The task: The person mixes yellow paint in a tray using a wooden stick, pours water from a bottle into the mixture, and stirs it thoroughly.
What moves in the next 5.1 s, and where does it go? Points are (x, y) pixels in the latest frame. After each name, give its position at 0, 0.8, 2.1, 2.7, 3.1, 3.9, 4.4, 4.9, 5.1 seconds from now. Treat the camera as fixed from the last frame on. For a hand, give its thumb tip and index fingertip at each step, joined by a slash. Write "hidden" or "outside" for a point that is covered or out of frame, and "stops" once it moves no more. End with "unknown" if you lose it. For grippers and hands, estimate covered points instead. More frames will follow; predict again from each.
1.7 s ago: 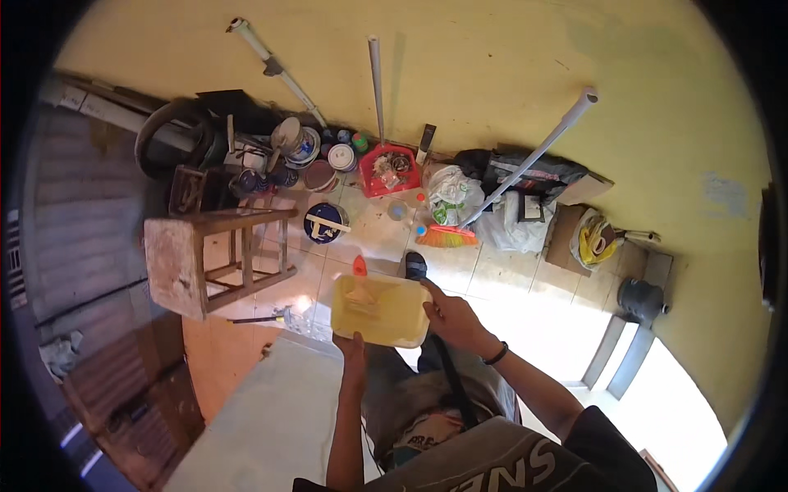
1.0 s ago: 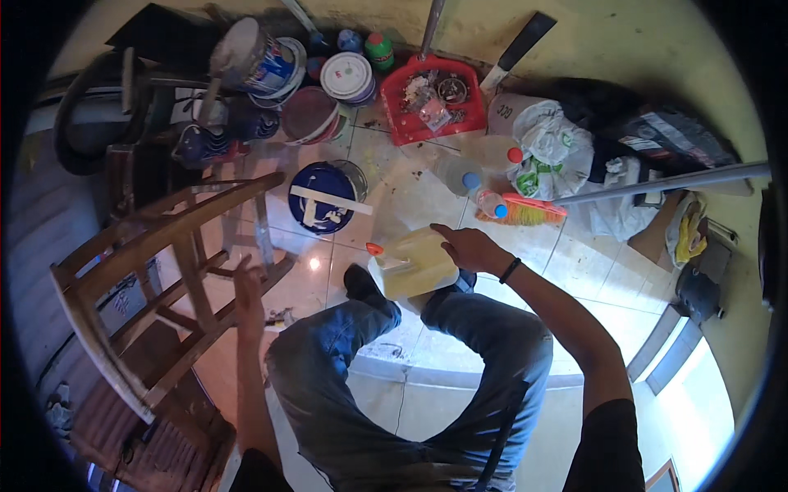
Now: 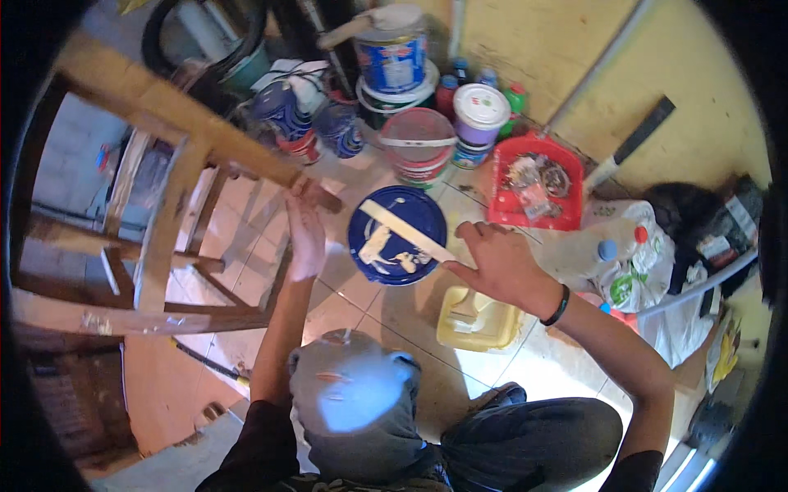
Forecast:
paintbrush with orange-tipped handle: (465, 309) (465, 309) (465, 309) (469, 311) (514, 328) (522, 329) stops
dark blue paint bucket: (398, 239) (398, 239) (398, 239) (398, 239) (398, 239) (398, 239) (401, 238) (385, 246) (382, 245)
blue bucket lid: (396, 235) (396, 235) (378, 253) (312, 295) (296, 311) (344, 305) stops
flat wooden stirring stick: (408, 231) (474, 208) (484, 124) stops
left hand: (280, 193)/(309, 173) (390, 224)/(396, 192) (362, 245)/(389, 216) (262, 328)/(261, 316) (261, 355)/(260, 341) (335, 351)/(332, 333) (329, 214)/(367, 230) (298, 199)/(349, 210) (279, 218)/(333, 210)
right hand: (450, 265)/(467, 237) (503, 263)/(508, 249) (456, 216)/(465, 203) (474, 300)/(480, 288) (531, 329)/(541, 329) (549, 330)/(573, 314) (480, 274)/(488, 262) (359, 214)/(378, 205) (336, 200)/(344, 218)

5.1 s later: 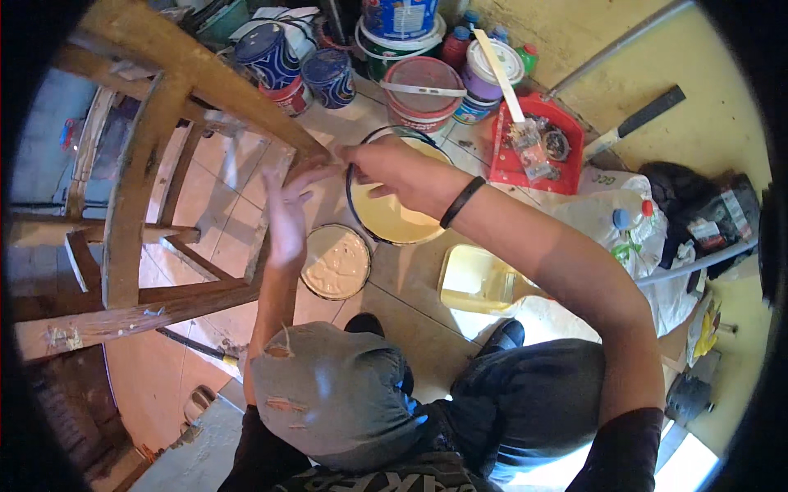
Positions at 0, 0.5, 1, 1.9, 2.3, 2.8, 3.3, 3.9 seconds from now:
dark blue paint bucket: (399, 197) (423, 261) (519, 282) (493, 299) (487, 293) (491, 294) (491, 296) (560, 295)
left hand: (267, 170)/(326, 160) (300, 182)/(354, 191) (278, 261)/(312, 275) (296, 285)/(308, 299) (296, 287)/(305, 299) (298, 288)/(303, 296) (296, 290)/(298, 293) unknown
right hand: (335, 147)/(342, 168) (381, 166)/(351, 204) (459, 357)/(424, 374) (430, 384)/(451, 340) (422, 375)/(443, 333) (424, 376)/(442, 332) (418, 378)/(439, 330) (411, 368)/(430, 327)

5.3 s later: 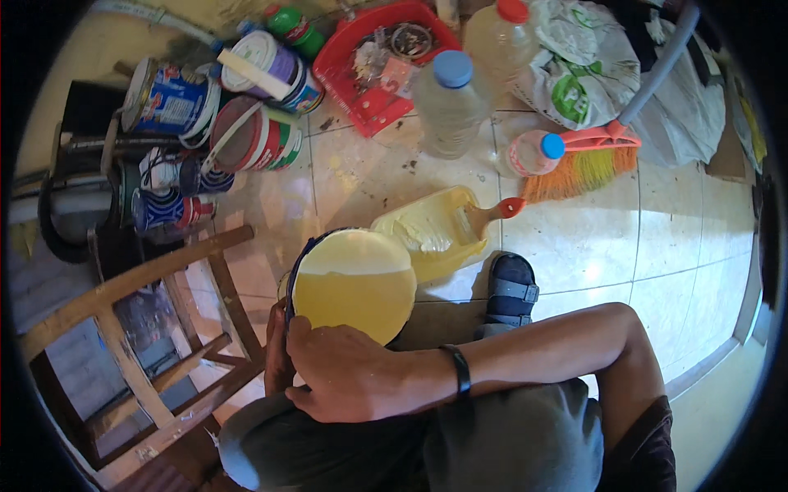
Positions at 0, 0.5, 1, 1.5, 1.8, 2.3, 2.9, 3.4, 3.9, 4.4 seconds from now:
left hand: (298, 324)/(304, 314) (286, 316)/(287, 305) (283, 312)/(282, 298) (287, 306)/(281, 287) (289, 308)/(281, 287) (289, 309)/(277, 286) (288, 313)/(271, 285) (284, 314)/(267, 283) stops
right hand: (292, 387)/(308, 345) (287, 381)/(285, 373) (286, 383)/(297, 338) (295, 373)/(307, 326) (309, 367)/(306, 319) (315, 353)/(299, 312) (316, 350)/(310, 329) (318, 348)/(312, 327) (319, 348)/(316, 334) (319, 353)/(314, 335)

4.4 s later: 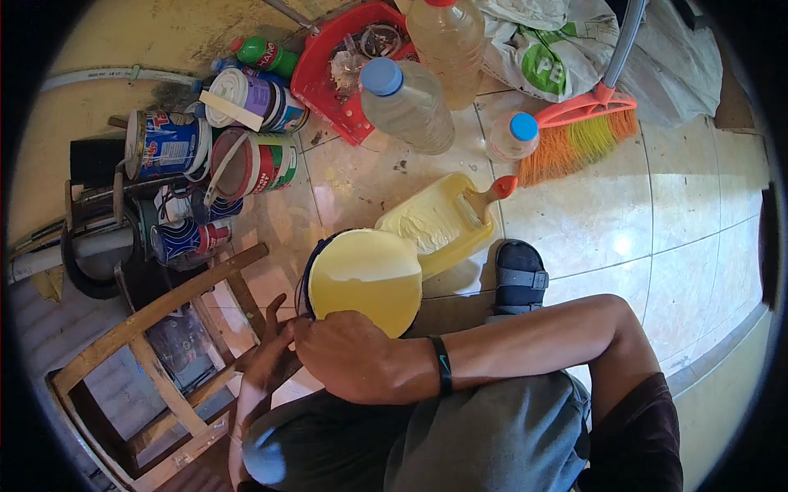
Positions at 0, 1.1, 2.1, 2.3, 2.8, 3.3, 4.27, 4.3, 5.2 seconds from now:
flat wooden stirring stick: (232, 109) (232, 109) (232, 109) (215, 104) (241, 105) (216, 164) (417, 229) (419, 229) (459, 255)
left hand: (292, 326)/(282, 298) (322, 309)/(310, 289) (334, 309)/(315, 287) (330, 305)/(314, 281) (345, 300)/(320, 277) (337, 305)/(317, 281) (329, 305)/(311, 280) stops
right hand: (324, 358)/(318, 342) (316, 360)/(316, 350) (242, 185)/(242, 162) (230, 119)/(248, 87) (223, 89)/(230, 79) (239, 163)/(247, 149) (479, 247)/(473, 228) (480, 247)/(473, 228) (512, 270)/(508, 257)

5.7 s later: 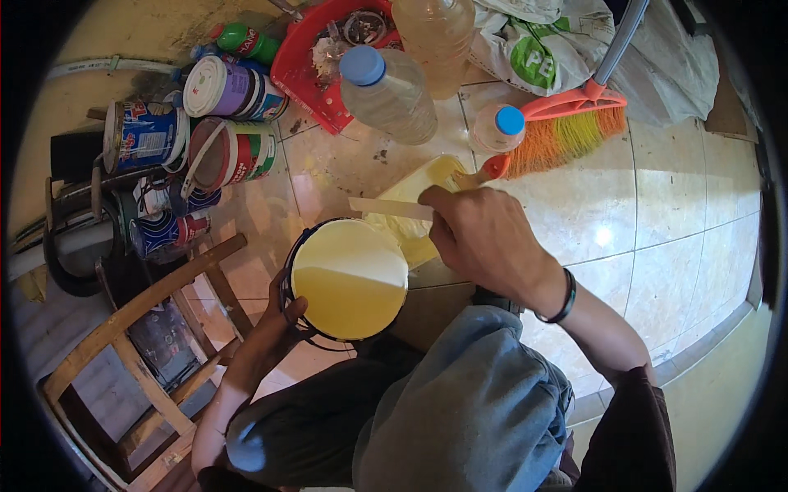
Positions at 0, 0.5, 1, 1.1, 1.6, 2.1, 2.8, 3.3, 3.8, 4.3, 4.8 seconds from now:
flat wooden stirring stick: (395, 209) (419, 224) (451, 240) (449, 252) (438, 274) (438, 264) (426, 261) (410, 231) (428, 234) (431, 269) (427, 239)
right hand: (445, 222)/(444, 210) (464, 216)/(458, 208) (493, 258)/(496, 244) (497, 267)/(499, 255) (485, 257)/(493, 255) (483, 236)/(489, 231) (463, 229)/(465, 220) (439, 189)/(439, 186) (475, 219)/(485, 220) (470, 244)/(478, 241) (464, 217)/(467, 215)

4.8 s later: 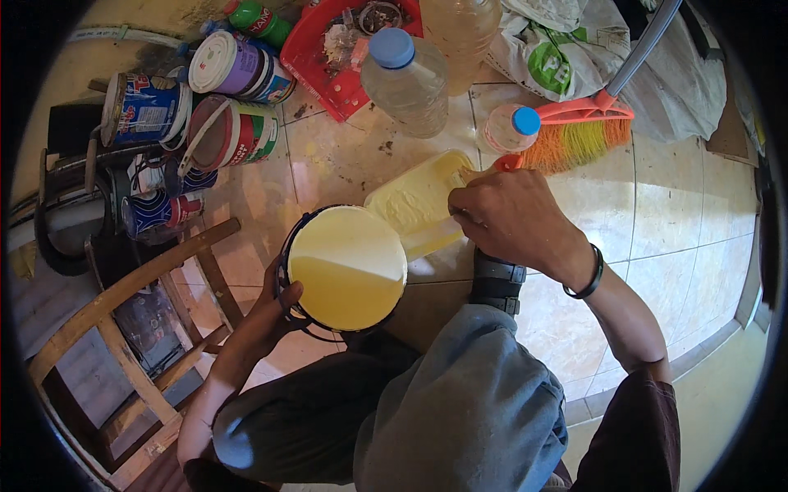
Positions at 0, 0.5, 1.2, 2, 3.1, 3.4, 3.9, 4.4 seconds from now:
flat wooden stirring stick: (433, 232) (430, 231) (450, 230) (387, 212) (448, 247) (455, 247) hidden hidden
right hand: (469, 214)/(472, 212) (474, 227)/(473, 223) (498, 254)/(500, 247) (430, 240)/(419, 221) (485, 287)/(478, 261) (503, 270)/(501, 263) (387, 279)/(380, 270) (359, 240)/(346, 226)

